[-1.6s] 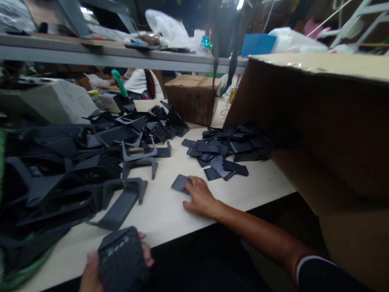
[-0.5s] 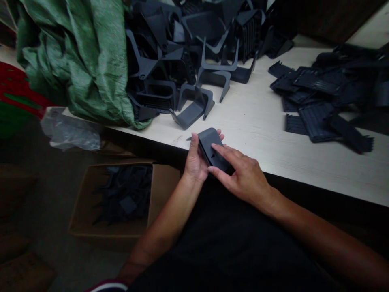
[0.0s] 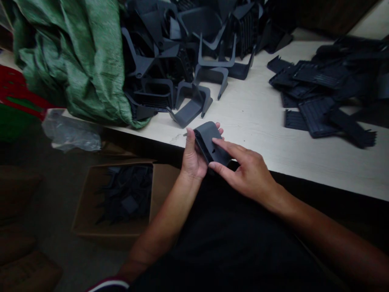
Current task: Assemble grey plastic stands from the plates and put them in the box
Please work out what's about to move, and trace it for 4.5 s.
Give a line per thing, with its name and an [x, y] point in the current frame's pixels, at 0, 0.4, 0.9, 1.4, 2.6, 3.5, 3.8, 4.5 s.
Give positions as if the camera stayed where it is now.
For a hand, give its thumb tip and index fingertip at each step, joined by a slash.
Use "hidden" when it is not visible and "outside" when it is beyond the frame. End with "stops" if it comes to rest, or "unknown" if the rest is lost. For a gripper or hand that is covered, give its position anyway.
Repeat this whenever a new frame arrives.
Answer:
grey U-shaped plastic stand bracket: [206, 135] [206, 135] [204, 133] [201, 146] [200, 148] [191, 148] [192, 146] [194, 127]
grey plastic plate with keyhole: [216, 151] [215, 152] [219, 150] [212, 161] [218, 162] [215, 154] [217, 149] [212, 113]
left hand: [187, 125]/[212, 126] [192, 126]/[214, 128] [214, 142]/[220, 122] [194, 119]/[200, 124] [189, 110]/[195, 116] [177, 118]/[185, 134] [174, 123]/[188, 134] [190, 122]/[190, 135]
right hand: [213, 163]/[212, 140] [212, 167]/[211, 143] [218, 135]/[215, 137] [210, 159]/[208, 153] [220, 153]/[222, 152] [212, 130]/[226, 150] [200, 125]/[226, 139] [229, 102]/[218, 124]

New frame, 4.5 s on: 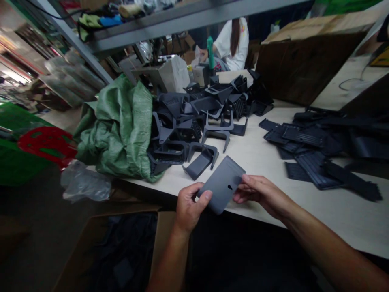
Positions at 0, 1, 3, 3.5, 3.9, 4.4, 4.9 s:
grey U-shaped plastic stand bracket: [213, 193] [208, 178] [204, 185] [209, 181] [208, 181] [213, 178] [208, 187]
grey plastic plate with keyhole: [227, 180] [214, 189] [215, 199] [218, 196] [216, 195] [228, 198] [224, 184]
left hand: [211, 191]/[209, 199] [204, 164]/[207, 164] [200, 169]/[201, 170] unknown
right hand: [241, 173]/[233, 186] [209, 189]/[205, 176] [217, 188]/[220, 203] [218, 181]/[217, 191] [208, 211]/[211, 189] [218, 177]/[220, 185] [224, 166]/[225, 167]

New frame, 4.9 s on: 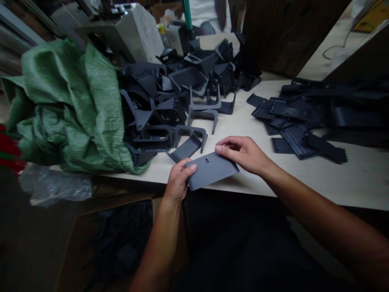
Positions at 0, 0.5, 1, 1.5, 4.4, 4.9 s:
grey U-shaped plastic stand bracket: [201, 173] [211, 154] [195, 184] [176, 191] hidden hidden
grey plastic plate with keyhole: [216, 168] [209, 179] [202, 195] [184, 202] hidden hidden
left hand: [197, 164]/[194, 168] [190, 164]/[201, 161] [189, 172]/[195, 170] [168, 181]/[177, 178] unknown
right hand: [216, 149]/[217, 150] [215, 171]/[209, 173] [197, 195]/[200, 195] [174, 214]/[178, 201] [186, 189]/[174, 189] [204, 186]/[197, 181]

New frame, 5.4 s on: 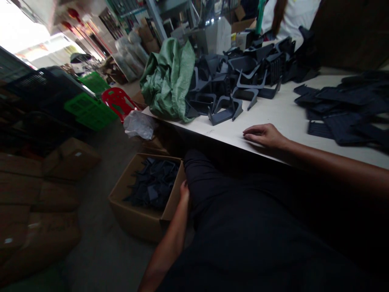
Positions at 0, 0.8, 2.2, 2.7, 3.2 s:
right hand: [245, 136]/[242, 135] [246, 127]/[244, 128] [246, 130]/[241, 134] [246, 126]/[241, 130] [245, 126]/[241, 129]

